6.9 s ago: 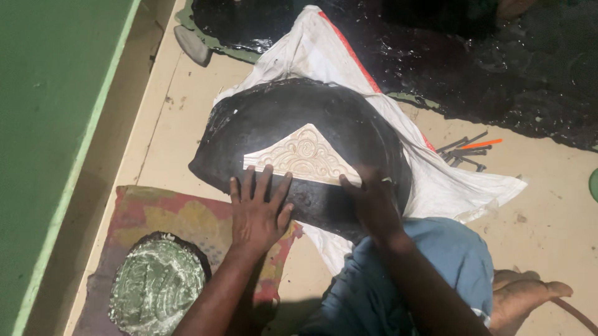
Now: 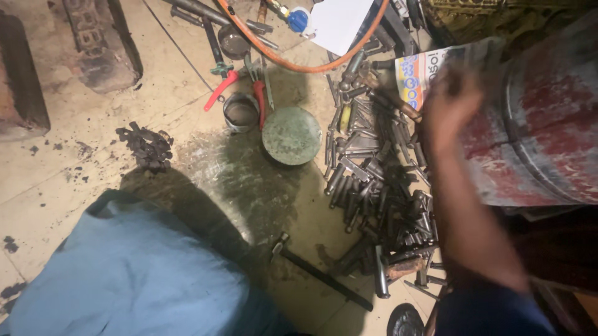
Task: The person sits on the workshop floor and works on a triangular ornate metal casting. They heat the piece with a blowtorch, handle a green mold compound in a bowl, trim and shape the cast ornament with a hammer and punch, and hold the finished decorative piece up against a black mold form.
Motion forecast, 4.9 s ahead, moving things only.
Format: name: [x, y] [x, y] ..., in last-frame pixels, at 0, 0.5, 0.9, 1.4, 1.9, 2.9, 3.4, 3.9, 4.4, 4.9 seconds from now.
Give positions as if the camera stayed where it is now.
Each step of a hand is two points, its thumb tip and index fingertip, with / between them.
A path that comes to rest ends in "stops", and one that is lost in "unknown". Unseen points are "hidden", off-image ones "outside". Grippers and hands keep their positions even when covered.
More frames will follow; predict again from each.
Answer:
small black-handled hammer: [318, 272] [303, 260] [295, 245] outside [45, 335] outside outside outside outside outside
right hand: [440, 71]/[447, 63] [300, 272]/[300, 252] [291, 239]/[286, 222] [92, 234]/[18, 223] [101, 302]/[63, 296] outside outside outside outside outside

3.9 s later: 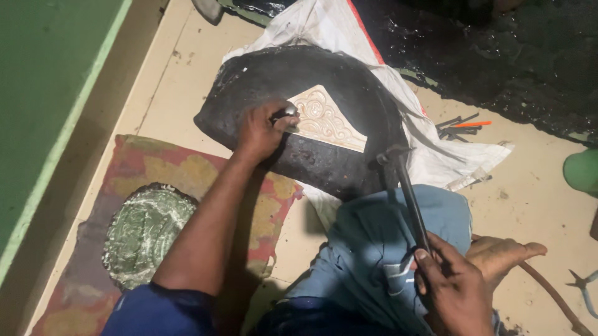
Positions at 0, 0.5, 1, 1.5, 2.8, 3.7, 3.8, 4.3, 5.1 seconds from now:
small black-handled hammer: [411, 205] [348, 154] [333, 146] [331, 148] [346, 148] [356, 146] [348, 150] [360, 151] [371, 155]
steel punch: [288, 113] [293, 125] [295, 127] [295, 128] [310, 129] [319, 127] [316, 131] [323, 130] [331, 134]
left hand: [293, 120]/[289, 111] [292, 130]/[293, 119] [292, 130]/[295, 121] [295, 130]/[297, 123] [309, 133]/[310, 126] [320, 136]/[317, 128] [321, 135]/[318, 128] [324, 138]/[320, 130] [331, 140]/[329, 133]
right hand: [422, 253]/[421, 233] [375, 208]/[379, 175] [361, 205]/[353, 171] [359, 208]/[352, 175] [364, 211]/[366, 177] [371, 209]/[372, 177] [372, 209]/[371, 178] [376, 214]/[379, 179] [382, 216]/[383, 186]

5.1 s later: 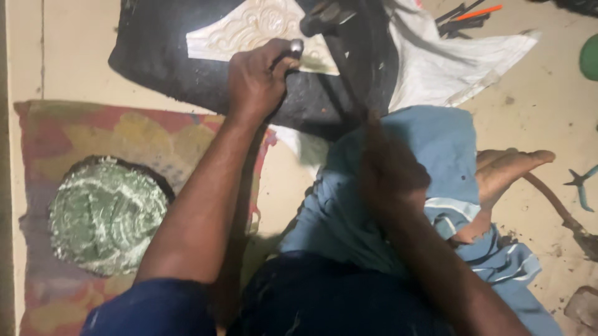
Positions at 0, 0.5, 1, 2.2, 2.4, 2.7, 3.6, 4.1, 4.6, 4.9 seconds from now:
small black-handled hammer: [346, 70] [352, 72] [343, 79] [364, 82] [363, 84] [371, 85] [321, 66] [274, 68] [291, 61] [292, 59]
steel punch: [294, 49] [302, 49] [306, 54] [321, 57] [324, 57] [332, 59] [234, 35] [232, 46] [245, 40] [251, 39]
left hand: [296, 58]/[291, 48] [305, 58]/[298, 51] [310, 61]/[303, 53] [323, 65]/[319, 57] [325, 65]/[322, 57] [334, 67]/[329, 58] [238, 46]/[232, 33] [235, 49]/[230, 38] [251, 50]/[243, 39] [259, 52]/[250, 42]
right hand: [369, 147]/[367, 110] [378, 149]/[374, 114] [376, 155]/[376, 117] [382, 171]/[388, 127] [382, 174]/[388, 129] [384, 174]/[390, 129] [356, 137]/[353, 94] [322, 131]/[308, 101] [335, 130]/[325, 95] [336, 131]/[323, 96]

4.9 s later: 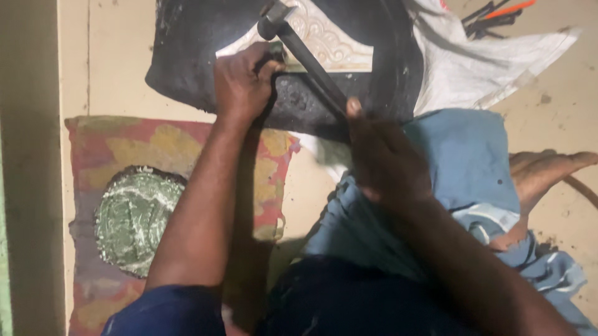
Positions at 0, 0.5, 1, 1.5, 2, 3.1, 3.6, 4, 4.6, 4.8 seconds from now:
small black-handled hammer: [314, 68] [305, 76] [299, 79] [312, 79] [329, 77] [344, 78] [352, 74] [356, 76] [361, 80] [369, 76]
steel punch: [273, 49] [263, 55] [257, 58] [270, 55] [277, 56] [292, 54] [294, 55] [298, 58] [306, 57] [313, 57]
left hand: [281, 61]/[272, 52] [273, 63]/[262, 58] [267, 62]/[256, 59] [280, 64]/[270, 58] [281, 65]/[277, 57] [298, 64]/[289, 60] [302, 63]/[298, 55] [303, 68]/[299, 59] [315, 66]/[310, 58] [321, 67]/[315, 57]
right hand: [359, 136]/[346, 102] [354, 136]/[343, 102] [351, 138]/[337, 109] [357, 142]/[348, 112] [361, 143]/[356, 115] [374, 160]/[379, 117] [382, 156]/[386, 115] [383, 159]/[383, 122] [387, 156]/[396, 119] [390, 156]/[397, 118]

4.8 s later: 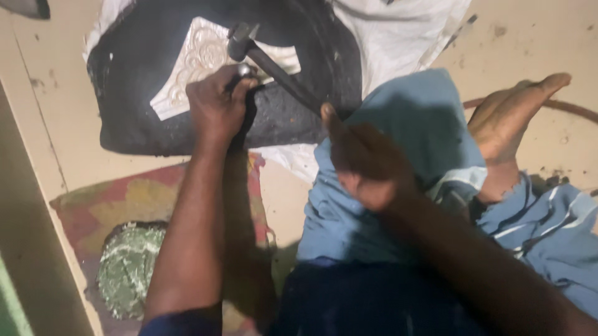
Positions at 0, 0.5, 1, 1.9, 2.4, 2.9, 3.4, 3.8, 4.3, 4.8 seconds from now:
triangular ornate metal piece: [215, 61] [215, 61] [215, 61] [215, 61] [224, 60] [222, 71] [227, 89] [228, 95] [225, 89] [346, 124]
small black-handled hammer: [284, 78] [294, 84] [328, 74] [346, 150] [349, 163] [342, 158] [338, 160] [334, 162] [351, 202] [351, 202]
steel punch: [243, 72] [251, 70] [268, 63] hidden hidden hidden hidden hidden [208, 177] [208, 177]
left hand: [253, 78]/[245, 71] [260, 75]/[250, 69] [273, 73]/[264, 67] [206, 148]/[200, 145] [202, 102]/[212, 80] [207, 97]/[208, 93] [218, 115]/[221, 114] [242, 151]/[241, 148] [285, 160]/[277, 150] [317, 169]/[315, 143]
right hand: [337, 145]/[323, 110] [342, 147]/[330, 108] [351, 143]/[342, 112] [342, 178]/[337, 144] [344, 174]/[338, 146] [343, 174]/[336, 146] [343, 171]/[341, 144] [344, 171]/[342, 143] [362, 168]/[360, 140] [428, 130]/[416, 108]

